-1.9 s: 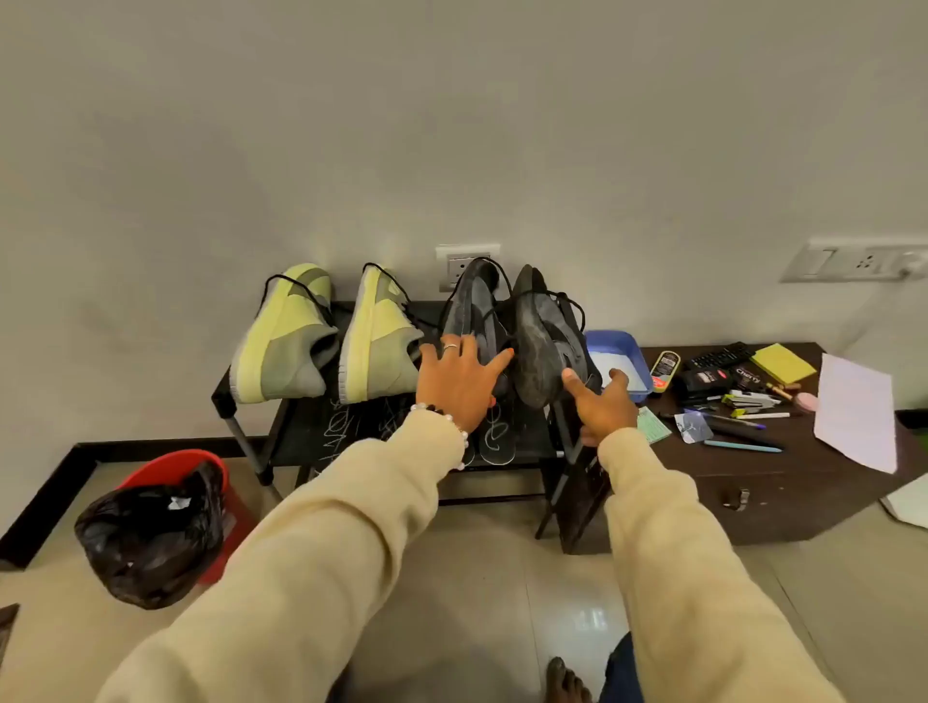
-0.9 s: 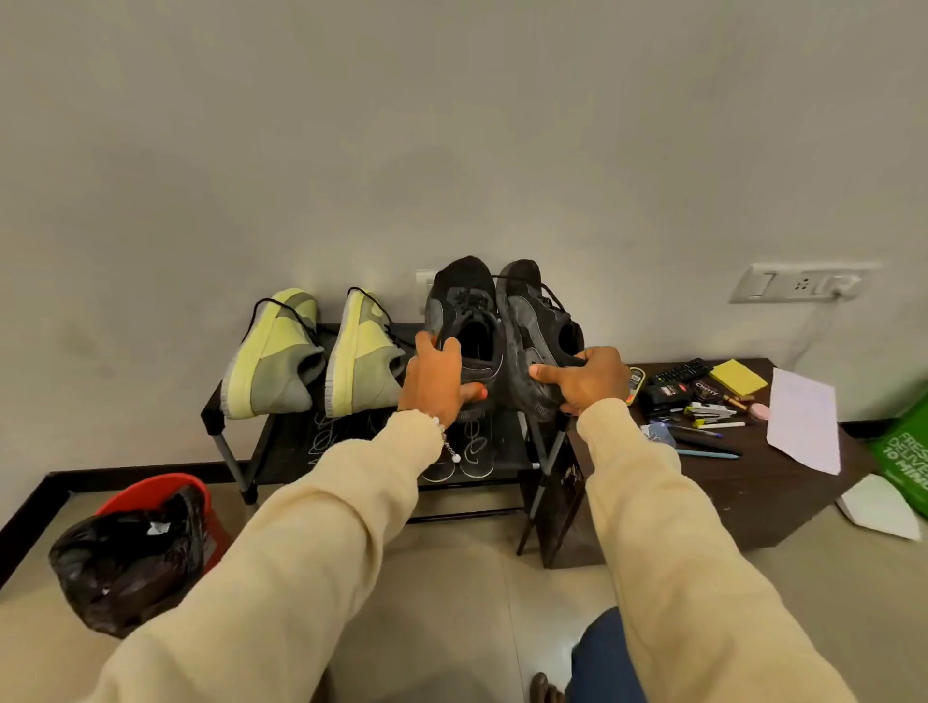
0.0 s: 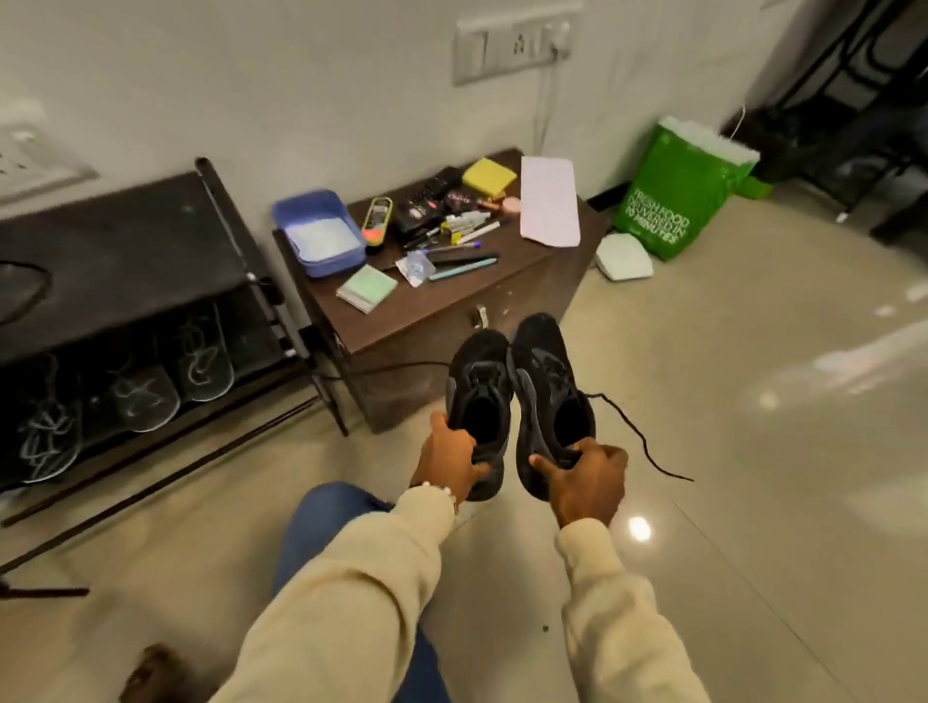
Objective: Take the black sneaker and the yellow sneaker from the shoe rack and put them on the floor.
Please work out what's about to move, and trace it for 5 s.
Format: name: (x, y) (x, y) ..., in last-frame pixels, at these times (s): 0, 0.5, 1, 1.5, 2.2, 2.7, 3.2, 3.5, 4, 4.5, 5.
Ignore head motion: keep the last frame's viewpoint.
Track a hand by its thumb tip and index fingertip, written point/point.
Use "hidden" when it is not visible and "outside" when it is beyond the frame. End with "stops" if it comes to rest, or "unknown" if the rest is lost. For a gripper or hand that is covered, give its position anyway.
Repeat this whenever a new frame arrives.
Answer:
black sneaker: (480, 406) (454, 456) (451, 463) (431, 462) stops
black sneaker: (550, 401) (504, 455) (499, 467) (485, 449) stops
left hand: (491, 464)/(470, 454) (454, 487)/(440, 470) (454, 509)/(446, 501) (413, 398)/(412, 389) outside outside outside outside outside outside outside
right hand: (530, 456)/(564, 456) (495, 498)/(515, 495) (504, 534)/(509, 520) (437, 394)/(434, 386) outside outside outside outside outside outside outside

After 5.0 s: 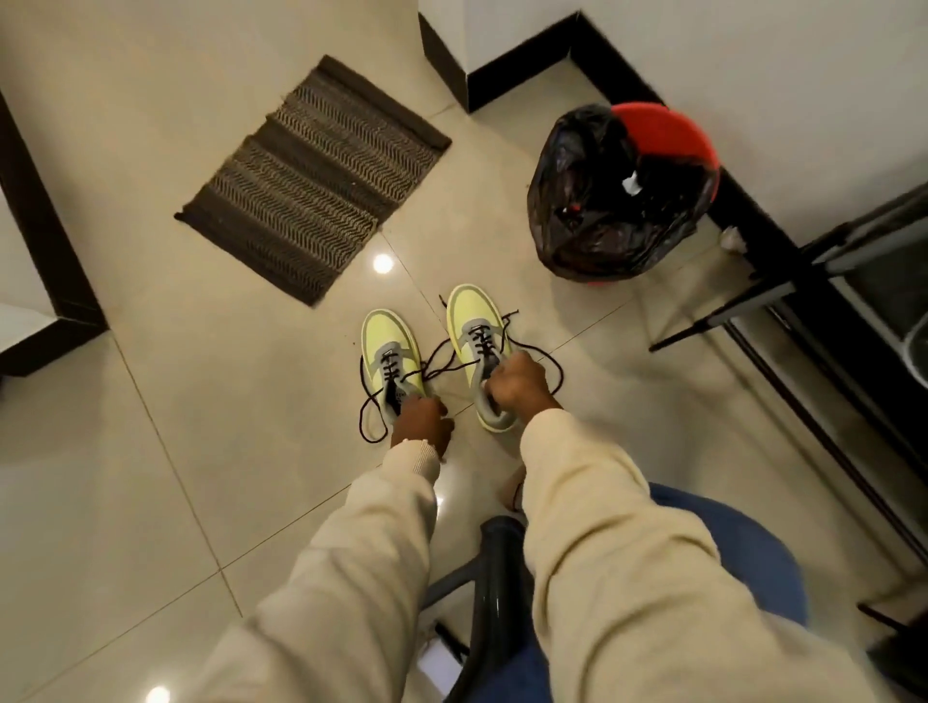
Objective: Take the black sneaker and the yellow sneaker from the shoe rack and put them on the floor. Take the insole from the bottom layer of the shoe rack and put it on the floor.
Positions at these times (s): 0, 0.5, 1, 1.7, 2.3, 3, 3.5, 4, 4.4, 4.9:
black insole with white loops: outside outside outside outside outside (847, 686) (782, 643) (741, 617) stops
black insole with white flower-like scribble: outside outside outside outside outside outside outside outside (799, 691) (799, 691)
left hand: (448, 419)/(441, 410) (716, 326)/(728, 323) outside outside outside outside unknown
right hand: (488, 380)/(499, 375) (817, 374)/(814, 371) outside outside outside outside outside outside outside outside

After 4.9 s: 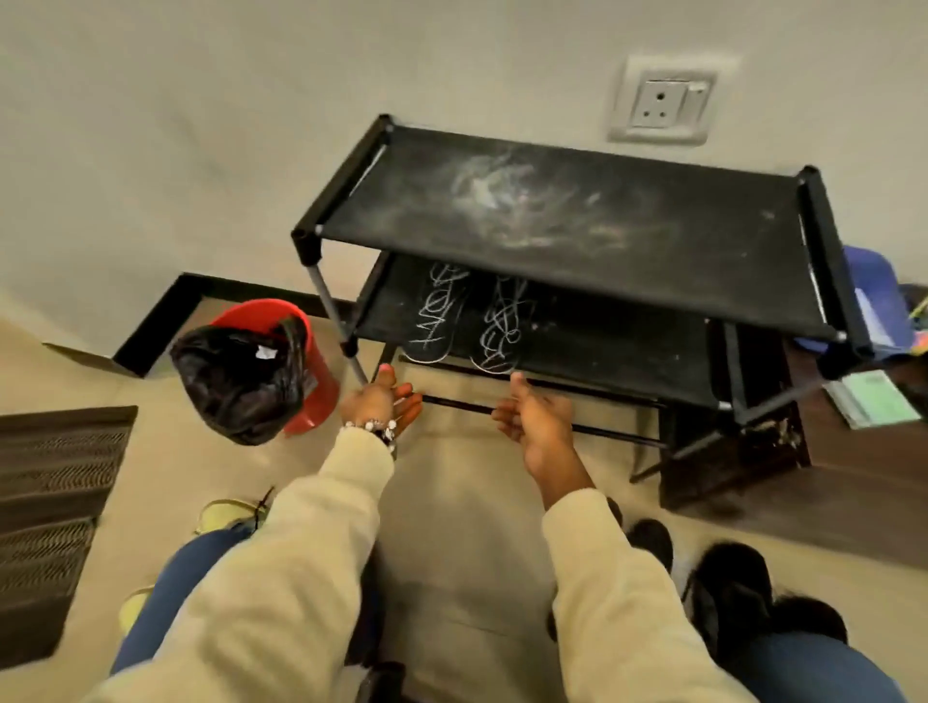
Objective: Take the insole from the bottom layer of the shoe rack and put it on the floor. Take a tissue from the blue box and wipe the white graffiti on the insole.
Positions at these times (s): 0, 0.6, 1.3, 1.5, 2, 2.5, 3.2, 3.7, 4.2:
black insole with white zigzag scribble: (435, 312) (437, 316) (338, 400) (318, 347) (279, 356) (345, 524) (368, 505) stops
black insole with dense white scribble: (502, 325) (503, 328) (481, 455) (511, 393) (442, 376) (413, 509) (404, 495) stops
left hand: (393, 370)/(402, 379) (431, 376)/(421, 373) (348, 593)/(345, 579) (335, 593)/(328, 580) (312, 567)/(305, 547) (325, 602)/(350, 585) (385, 578)/(385, 585) (424, 540)/(434, 536) (597, 506)/(617, 509)
right hand: (511, 377)/(508, 393) (492, 371)/(492, 380) (492, 616)/(486, 613) (512, 602)/(504, 582) (461, 560)/(452, 547) (435, 585)/(432, 585) (433, 582)/(434, 578) (484, 550)/(480, 547) (710, 541)/(701, 537)

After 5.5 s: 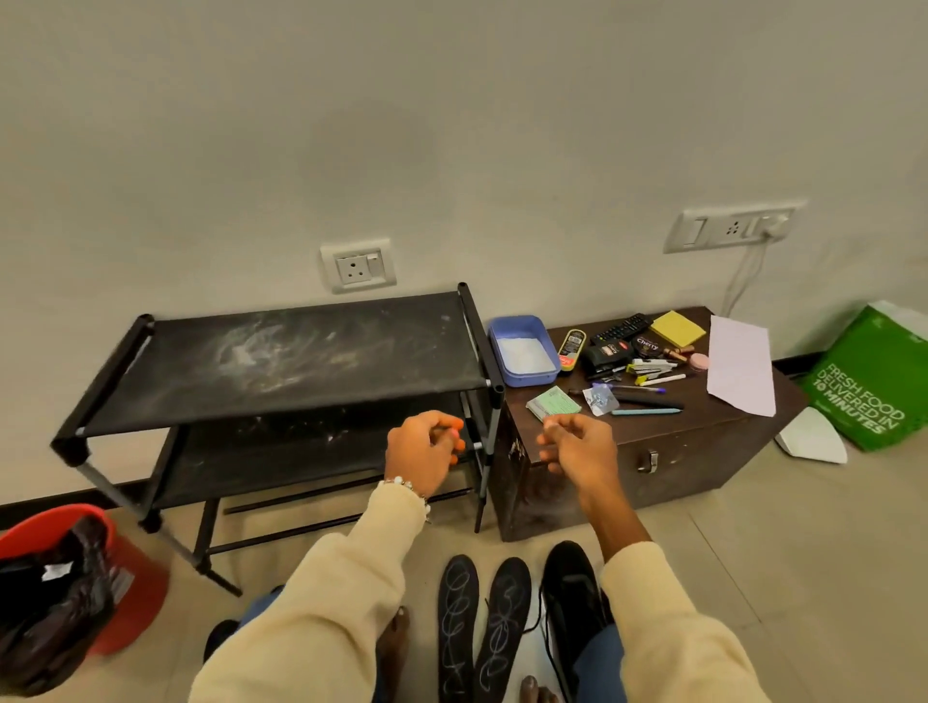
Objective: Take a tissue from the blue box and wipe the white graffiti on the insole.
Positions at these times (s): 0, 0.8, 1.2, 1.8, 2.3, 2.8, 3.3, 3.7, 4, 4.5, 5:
white tissue: (525, 355) (525, 355) (517, 345) (536, 305) (542, 333) (538, 336) (554, 334) (556, 336) (575, 329) (576, 330) (589, 346)
left hand: (449, 430)/(459, 423) (488, 314)/(492, 313) (488, 316)/(494, 317) (524, 308)/(509, 292) (540, 319)/(538, 327) (505, 331)/(498, 300) (502, 322)/(513, 312) (521, 307)/(510, 308) (525, 325)/(529, 323) (536, 340)/(534, 338) (523, 322)/(512, 325)
right hand: (551, 420)/(545, 421) (511, 364)/(504, 354) (512, 359)/(517, 362) (551, 300)/(552, 296) (551, 324)/(554, 316) (571, 317)/(560, 321) (573, 331)/(572, 328) (569, 318)/(564, 318) (572, 319)/(566, 320) (568, 325)/(567, 323) (588, 337)/(589, 333)

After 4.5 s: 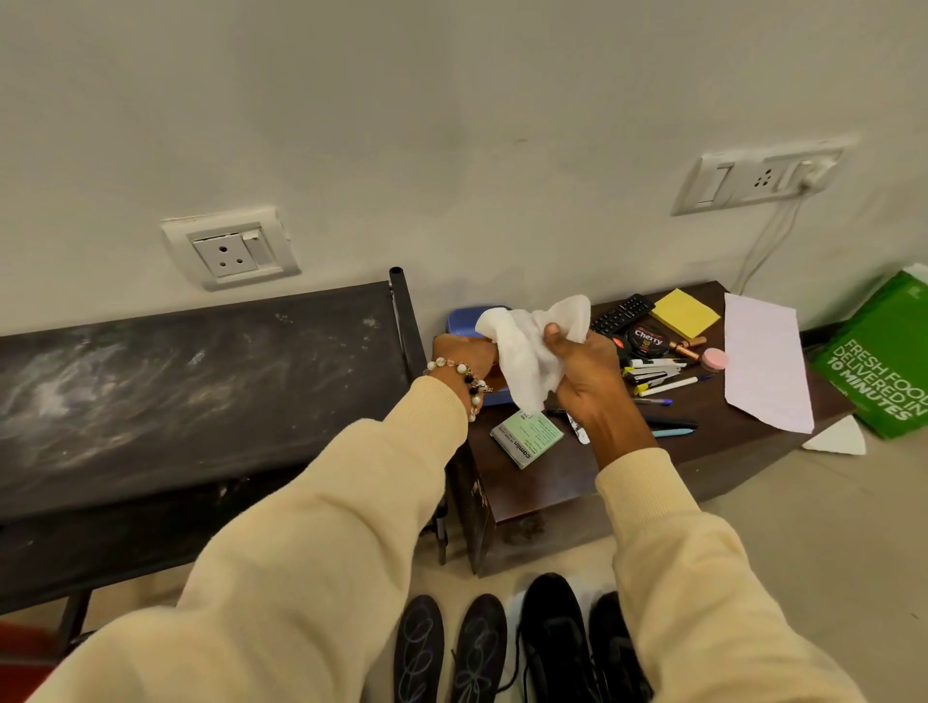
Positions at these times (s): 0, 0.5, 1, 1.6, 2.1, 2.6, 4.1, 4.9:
black insole with white flower-like scribble: (480, 652) (480, 652) (480, 652) (480, 652) (480, 652) (480, 652) (482, 685) (475, 655)
white tissue: (554, 336) (573, 359) (587, 382) (593, 378) (529, 592) outside outside outside
white tissue: (515, 352) (496, 339) (486, 348) (476, 358) stops
left hand: (498, 352)/(493, 352) (478, 327)/(465, 329) unknown
right hand: (542, 330)/(542, 326) (571, 348)/(573, 339) (593, 370)/(602, 364) (664, 357)/(624, 340) (522, 552)/(524, 527) outside outside (478, 697)/outside

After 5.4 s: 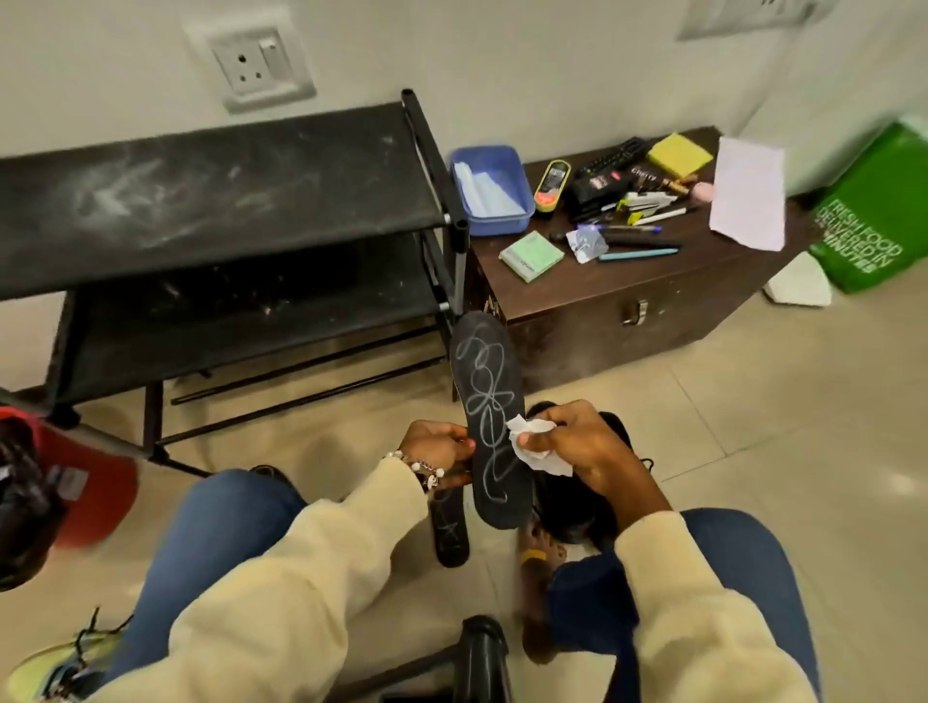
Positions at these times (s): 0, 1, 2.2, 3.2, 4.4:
black insole with white flower-like scribble: (493, 417) (510, 323) (505, 316) stops
white tissue: (539, 445) (554, 328) (514, 363) (505, 359) (506, 345)
left hand: (471, 449)/(478, 440) (494, 347)/(505, 334) (487, 315)/(528, 333) (488, 316)/(519, 327) (489, 318)/(517, 329)
right hand: (516, 441)/(521, 437) (544, 326)/(547, 314) (526, 363)/(505, 357) (505, 358)/(493, 356) (504, 337)/(493, 332)

